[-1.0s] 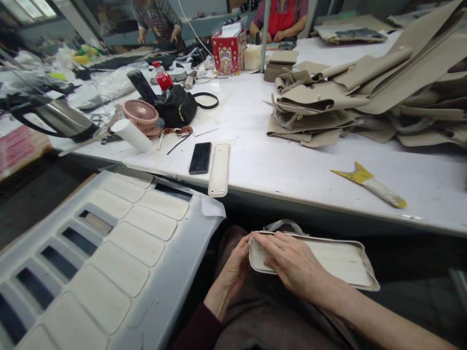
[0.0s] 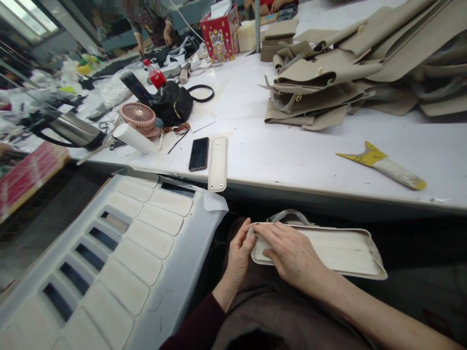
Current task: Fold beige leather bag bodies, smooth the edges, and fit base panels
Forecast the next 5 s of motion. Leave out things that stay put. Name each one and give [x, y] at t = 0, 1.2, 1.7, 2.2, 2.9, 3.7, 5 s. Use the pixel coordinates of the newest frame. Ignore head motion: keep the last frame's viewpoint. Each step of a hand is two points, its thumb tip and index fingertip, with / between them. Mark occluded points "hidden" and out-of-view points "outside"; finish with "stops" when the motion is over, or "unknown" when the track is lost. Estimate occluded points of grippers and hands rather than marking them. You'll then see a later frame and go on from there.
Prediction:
beige leather bag with white base: [323, 251] [305, 250] [308, 252] [306, 252] [311, 253] [309, 250] [324, 254]
right hand: [268, 249]/[252, 229] [311, 208]/[314, 222] [301, 218]/[302, 221] [296, 208]/[296, 212] [305, 186]/[298, 204] [361, 242]/[345, 238] unknown

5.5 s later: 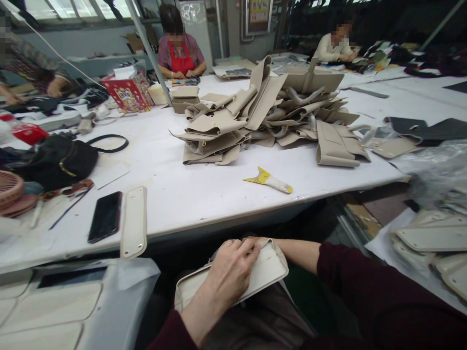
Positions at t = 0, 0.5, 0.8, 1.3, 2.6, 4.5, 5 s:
beige leather bag with white base: [244, 277] [233, 280] [233, 284] [232, 283] [227, 293] [229, 281] [229, 280]
left hand: [249, 261]/[261, 247] [252, 268]/[260, 249] [255, 271]/[261, 255] [191, 252]/[195, 260] [199, 266]/[207, 274] [261, 279]/[258, 289] [261, 278]/[258, 288]

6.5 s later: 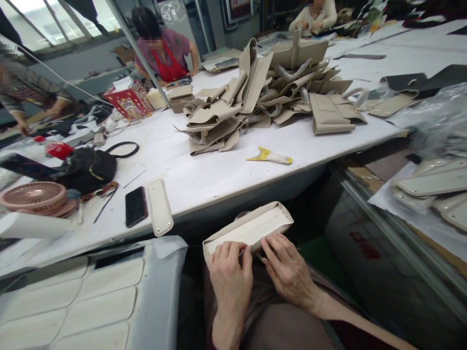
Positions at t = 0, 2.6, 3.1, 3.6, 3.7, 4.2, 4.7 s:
beige leather bag with white base: [247, 233] [245, 243] [248, 243] [244, 245] stops
yellow scraper with taped handle: hidden [296, 215] [298, 218] [300, 221] [321, 218] [306, 220] [297, 217]
left hand: [247, 248]/[248, 252] [273, 169]/[283, 182] [305, 191]/[303, 219] [290, 220]/[297, 218] [286, 222]/[299, 218] [288, 222]/[301, 215] [289, 219]/[300, 211]
right hand: [266, 260]/[261, 239] [287, 213]/[286, 220] unknown

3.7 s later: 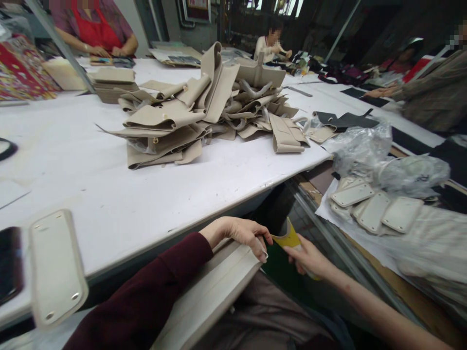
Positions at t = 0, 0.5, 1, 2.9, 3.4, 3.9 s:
beige leather bag with white base: [215, 292] [212, 290] [213, 292] [221, 285] [222, 287] [225, 286]
yellow scraper with taped handle: [294, 247] [288, 272] [284, 274] hidden hidden hidden
left hand: [266, 263]/[274, 250] [266, 259]/[273, 242] [266, 256]/[272, 237] [247, 235]/[247, 247] [256, 250]/[250, 222] [258, 246]/[254, 229]
right hand: [281, 246]/[284, 242] [273, 258]/[282, 274] [269, 258]/[279, 281] unknown

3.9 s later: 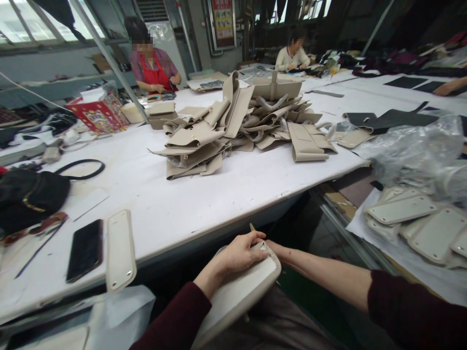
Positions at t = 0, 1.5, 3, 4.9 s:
beige leather bag with white base: [239, 292] [242, 285] [237, 285] [233, 284]
yellow scraper with taped handle: hidden [275, 241] [283, 243] [183, 289]
left hand: [268, 255]/[267, 238] [265, 246]/[265, 230] [260, 244]/[256, 255] [168, 303]/[183, 299]

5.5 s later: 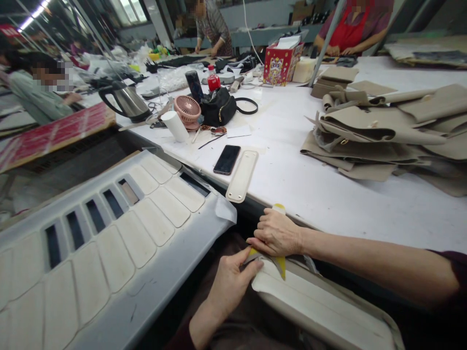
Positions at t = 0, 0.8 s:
left hand: [260, 263]/[262, 263] [229, 179]/[225, 169]

